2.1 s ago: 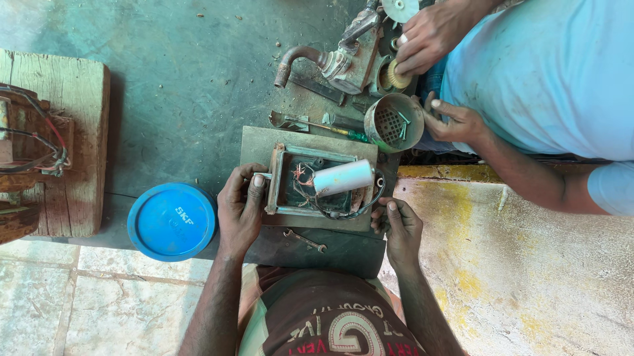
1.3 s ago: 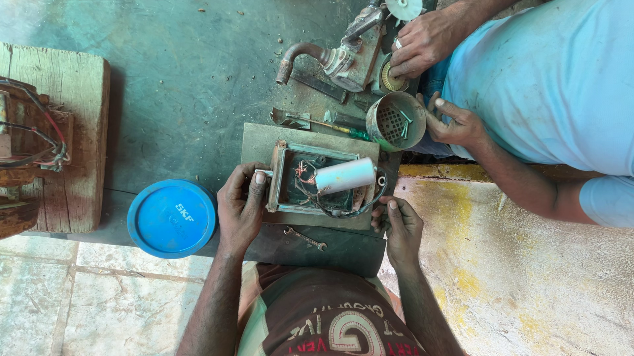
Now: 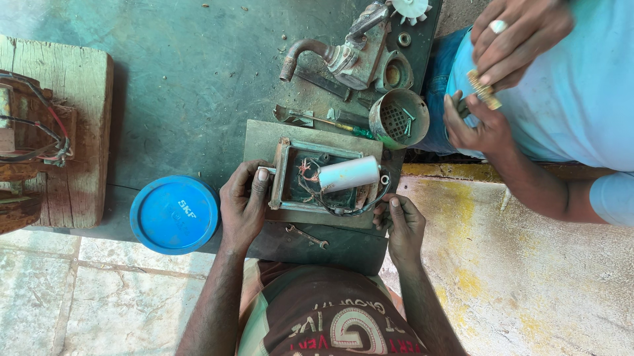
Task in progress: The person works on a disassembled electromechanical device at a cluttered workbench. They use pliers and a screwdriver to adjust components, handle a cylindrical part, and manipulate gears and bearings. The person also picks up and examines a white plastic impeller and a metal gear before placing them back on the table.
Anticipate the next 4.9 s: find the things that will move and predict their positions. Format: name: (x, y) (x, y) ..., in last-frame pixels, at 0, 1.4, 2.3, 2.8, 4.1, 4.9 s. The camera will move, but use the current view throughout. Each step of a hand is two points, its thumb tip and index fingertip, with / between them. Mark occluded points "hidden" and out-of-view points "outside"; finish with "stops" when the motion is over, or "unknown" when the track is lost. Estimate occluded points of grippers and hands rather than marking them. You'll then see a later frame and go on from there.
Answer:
right hand: (395, 202)/(384, 199) (428, 195)/(444, 191) (401, 227)/(404, 228) (364, 254)/(371, 252) (362, 253)/(366, 250) (366, 248)/(368, 244)

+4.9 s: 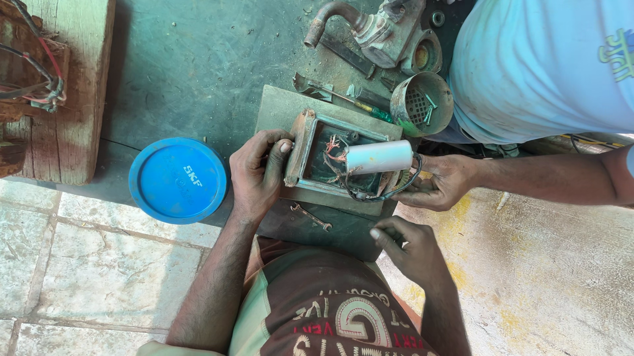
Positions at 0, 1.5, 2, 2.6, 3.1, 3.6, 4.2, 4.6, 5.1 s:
blue-lidded SKF grease tub: (177, 180) (177, 180) (177, 180) (177, 180) (177, 180) (177, 180) (177, 180) (177, 180) (181, 152)
left hand: (288, 142)/(289, 139) (289, 142)/(288, 139) (290, 143)/(289, 140) (285, 143)/(286, 135) (288, 145)/(288, 137) (290, 145)/(288, 137) (278, 158)/(273, 131) (160, 215)/(100, 208) (174, 183)/(145, 158)
right hand: (374, 236)/(376, 231) (413, 177)/(402, 157) (410, 174)/(402, 157) (417, 186)/(404, 169) (397, 205)/(396, 165) (383, 210)/(394, 162) (412, 197)/(411, 163) (445, 197)/(439, 172) (449, 196)/(440, 173)

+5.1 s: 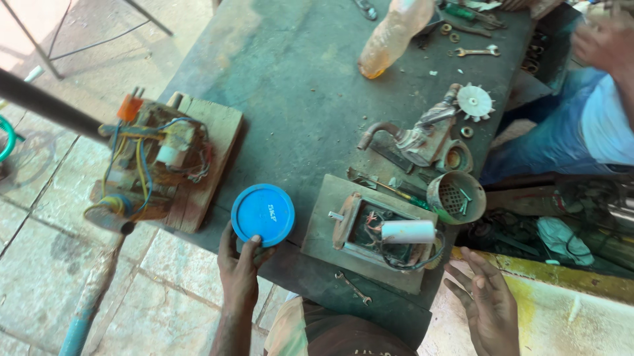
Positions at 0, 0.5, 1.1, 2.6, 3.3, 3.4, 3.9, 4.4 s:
blue-lidded SKF grease tub: (263, 216) (285, 88) (303, 75) stops
small open-ended wrench: (353, 288) (353, 288) (353, 288) (364, 297) (428, 297) (426, 289) hidden hidden
left hand: (254, 237)/(237, 218) (280, 109)/(270, 90) (293, 130)/(284, 119) (296, 288)/(292, 279) (309, 313)/(304, 301) (305, 314)/(301, 303) (288, 285)/(286, 276) (249, 259)/(250, 249)
right hand: (479, 277)/(473, 256) (494, 285)/(483, 267) (486, 289)/(477, 272) (372, 321)/(382, 315) (430, 319)/(434, 299) (428, 309)/(430, 290) (418, 309)/(418, 295) (391, 312)/(401, 299)

